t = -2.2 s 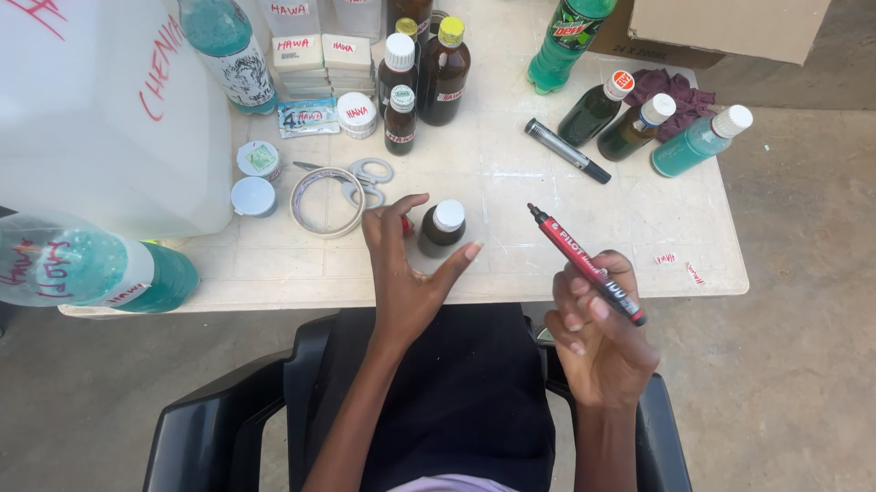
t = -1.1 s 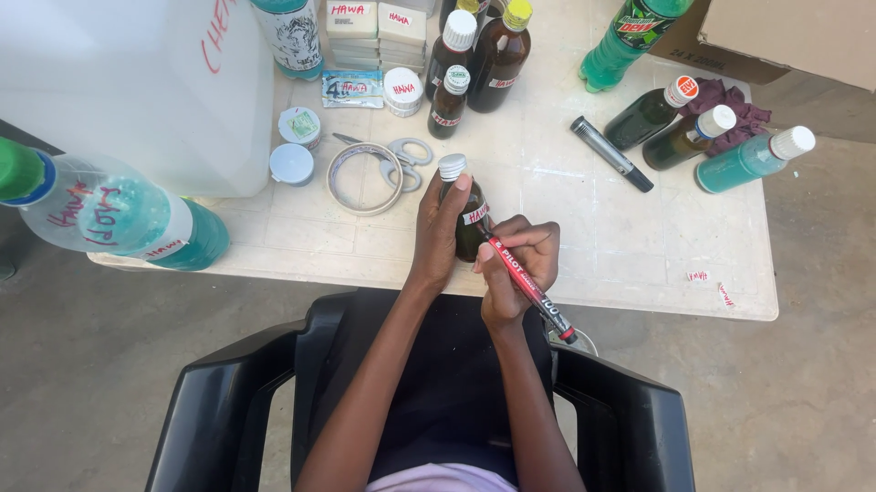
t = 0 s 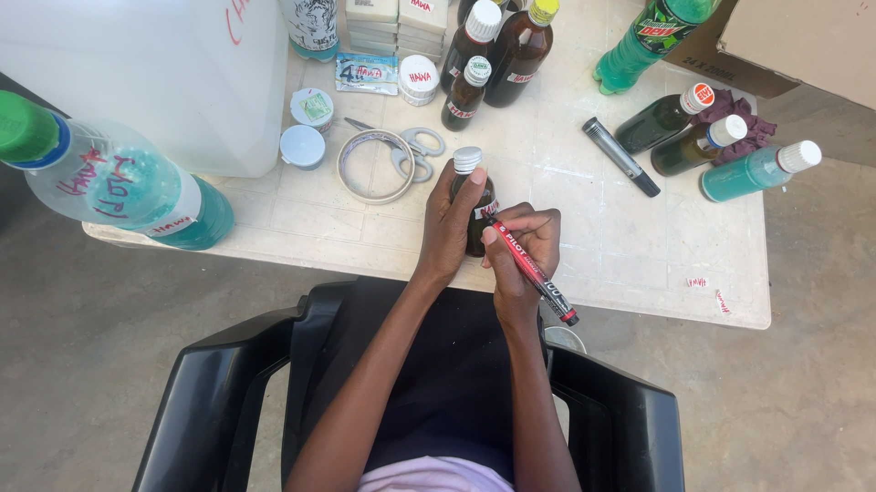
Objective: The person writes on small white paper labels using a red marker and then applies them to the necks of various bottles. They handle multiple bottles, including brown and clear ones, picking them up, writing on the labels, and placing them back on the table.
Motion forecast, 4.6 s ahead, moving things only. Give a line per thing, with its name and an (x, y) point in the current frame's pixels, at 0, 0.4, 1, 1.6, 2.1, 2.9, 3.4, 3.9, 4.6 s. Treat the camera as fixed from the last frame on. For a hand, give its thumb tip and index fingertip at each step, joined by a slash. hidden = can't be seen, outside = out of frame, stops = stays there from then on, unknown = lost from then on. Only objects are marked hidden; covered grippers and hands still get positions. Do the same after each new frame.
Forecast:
red Pilot marker: (530, 268) (538, 272) (543, 263) (548, 268) (550, 265) (551, 264) (549, 262) (556, 261) (547, 260)
right hand: (491, 227)/(511, 227) (493, 231)/(515, 230) (502, 226)/(518, 225) (504, 232)/(520, 229) (506, 231)/(522, 228) (506, 229)/(522, 228) (506, 224)/(522, 225) (516, 226)/(528, 225) (505, 224)/(518, 223)

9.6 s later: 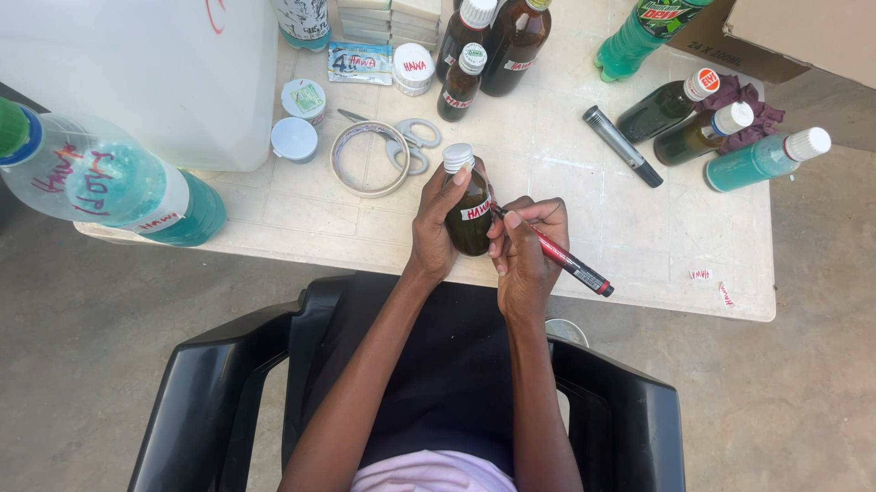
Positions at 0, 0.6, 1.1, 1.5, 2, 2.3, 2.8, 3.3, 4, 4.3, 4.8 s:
small brown glass bottle with white cap: (468, 206) (470, 206) (481, 211) (507, 214) (496, 208) stops
red Pilot marker: (553, 251) (562, 256) (560, 281) (557, 283) (532, 271) (533, 272) (586, 395) (512, 381) (442, 333) (486, 334) (492, 365)
red marker cap: hidden hidden hidden (475, 193) (460, 196) (449, 199) (483, 247) (496, 301) (426, 294) (421, 289) (413, 282)
left hand: (464, 171)/(490, 169) (468, 172)/(490, 174) (504, 193)/(495, 180) (544, 219)/(514, 195) (538, 210)/(507, 187) (512, 225)/(470, 191) (470, 230)/(485, 237) (478, 264)/(506, 298) (380, 251)/(429, 278) (478, 260)/(499, 309) (481, 277)/(508, 322)
right hand: (511, 213)/(522, 215) (534, 215)/(539, 217) (538, 224)/(528, 214) (524, 237)/(535, 225) (507, 239)/(528, 219) (506, 240)/(531, 219) (570, 357)/(596, 338) (466, 326)/(484, 320) (456, 382)/(453, 331) (486, 359)/(475, 344) (502, 362)/(449, 332)

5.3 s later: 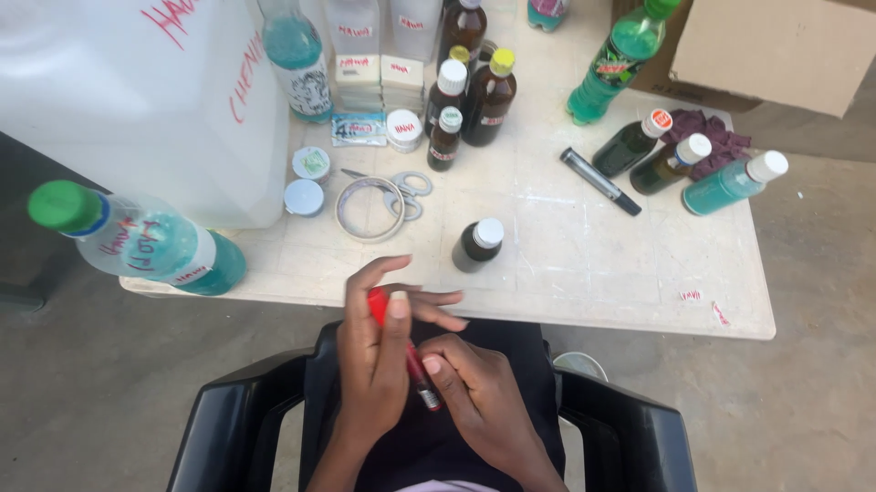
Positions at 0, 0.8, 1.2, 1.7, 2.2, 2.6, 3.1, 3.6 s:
small brown glass bottle with white cap: (478, 245) (478, 245) (479, 240) (612, 8) outside outside outside outside
red Pilot marker: (411, 361) (348, 288) (354, 271) (348, 273) (339, 278) (343, 267) stops
red marker cap: (379, 305) (302, 243) (311, 239) (311, 241) (303, 243) (308, 237) (316, 232) (316, 232)
left hand: (396, 297)/(408, 259) (316, 229)/(320, 217) (325, 223)/(327, 217) (327, 226)/(327, 220) (320, 226)/(320, 222) (325, 220)/(326, 218) (331, 218)/(332, 215) (332, 217)/(334, 214)
right hand: (433, 353)/(424, 370) (459, 271)/(496, 221) (459, 253)/(481, 222) (558, 25)/outside outside outside (476, 8)/outside (482, 15)/outside

